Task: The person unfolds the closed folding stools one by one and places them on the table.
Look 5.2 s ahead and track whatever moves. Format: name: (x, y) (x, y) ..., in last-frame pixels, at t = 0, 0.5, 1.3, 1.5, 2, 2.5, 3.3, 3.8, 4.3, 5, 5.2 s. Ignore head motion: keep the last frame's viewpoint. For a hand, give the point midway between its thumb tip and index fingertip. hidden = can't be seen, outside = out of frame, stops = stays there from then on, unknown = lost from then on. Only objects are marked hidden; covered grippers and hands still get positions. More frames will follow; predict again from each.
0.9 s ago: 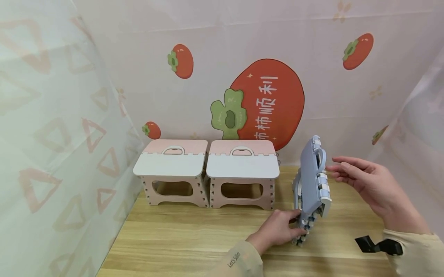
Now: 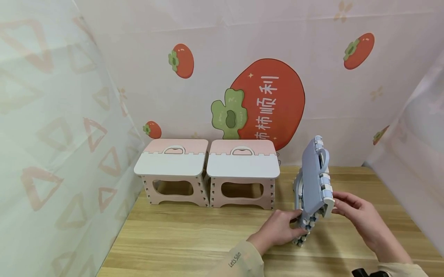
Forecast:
right hand: (330, 199) (320, 208) (312, 215) (311, 214) (310, 212) (310, 214) (316, 216) (320, 218) (324, 219) (327, 220) (328, 220)

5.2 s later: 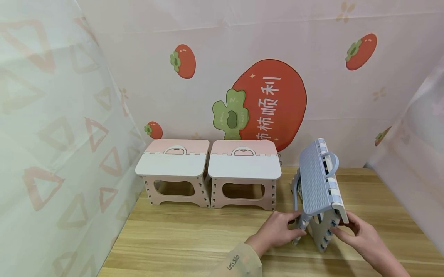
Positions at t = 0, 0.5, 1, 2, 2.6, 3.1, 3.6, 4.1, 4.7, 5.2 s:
blue and white folding stool: (318, 193) (320, 194) (322, 195) (324, 196) (325, 196) (326, 196) stops
right hand: (330, 222) (332, 222) (336, 222) (343, 224) (346, 224) (348, 225) (351, 225) (352, 224) (354, 223) (356, 224)

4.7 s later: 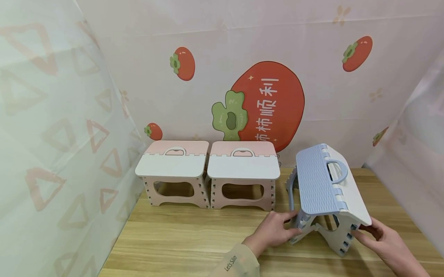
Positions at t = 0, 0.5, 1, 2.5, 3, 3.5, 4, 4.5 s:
right hand: (352, 223) (354, 223) (355, 223) (357, 224) (358, 225) (359, 224) (360, 224) (373, 218)

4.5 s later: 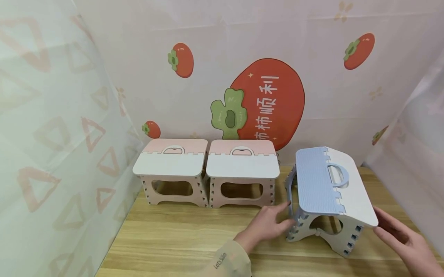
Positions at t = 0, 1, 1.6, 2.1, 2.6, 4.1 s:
left hand: (291, 212) (304, 194) (321, 193) (323, 195) unknown
right hand: (372, 217) (361, 199) (347, 191) (345, 193) (344, 194) (339, 192)

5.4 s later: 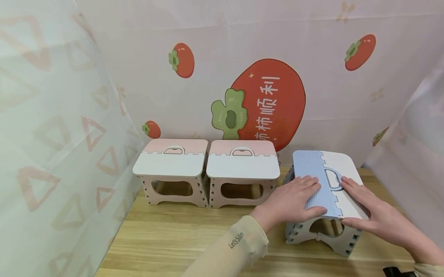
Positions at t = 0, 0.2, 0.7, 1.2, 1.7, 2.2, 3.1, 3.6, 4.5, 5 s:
blue and white folding stool: (326, 199) (326, 199) (326, 200) (327, 201) (327, 201) (330, 201) (331, 202) (335, 204) (337, 206) (338, 207)
right hand: (340, 202) (340, 202) (343, 203) (345, 203) (344, 201) (343, 202) (342, 204) (341, 209) (340, 214) (340, 214)

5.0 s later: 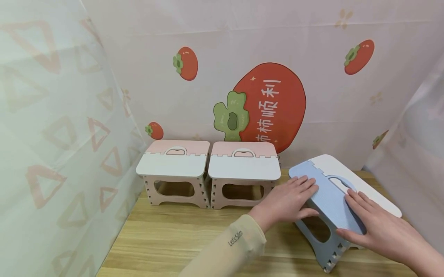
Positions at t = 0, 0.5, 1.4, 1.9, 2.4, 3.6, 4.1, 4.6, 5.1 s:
blue and white folding stool: (338, 207) (340, 207) (342, 205) (340, 198) (334, 193) (324, 181) (320, 178) (318, 176) (317, 175)
right hand: (340, 215) (343, 215) (350, 213) (352, 208) (355, 203) (345, 185) (337, 180) (334, 177) (333, 175)

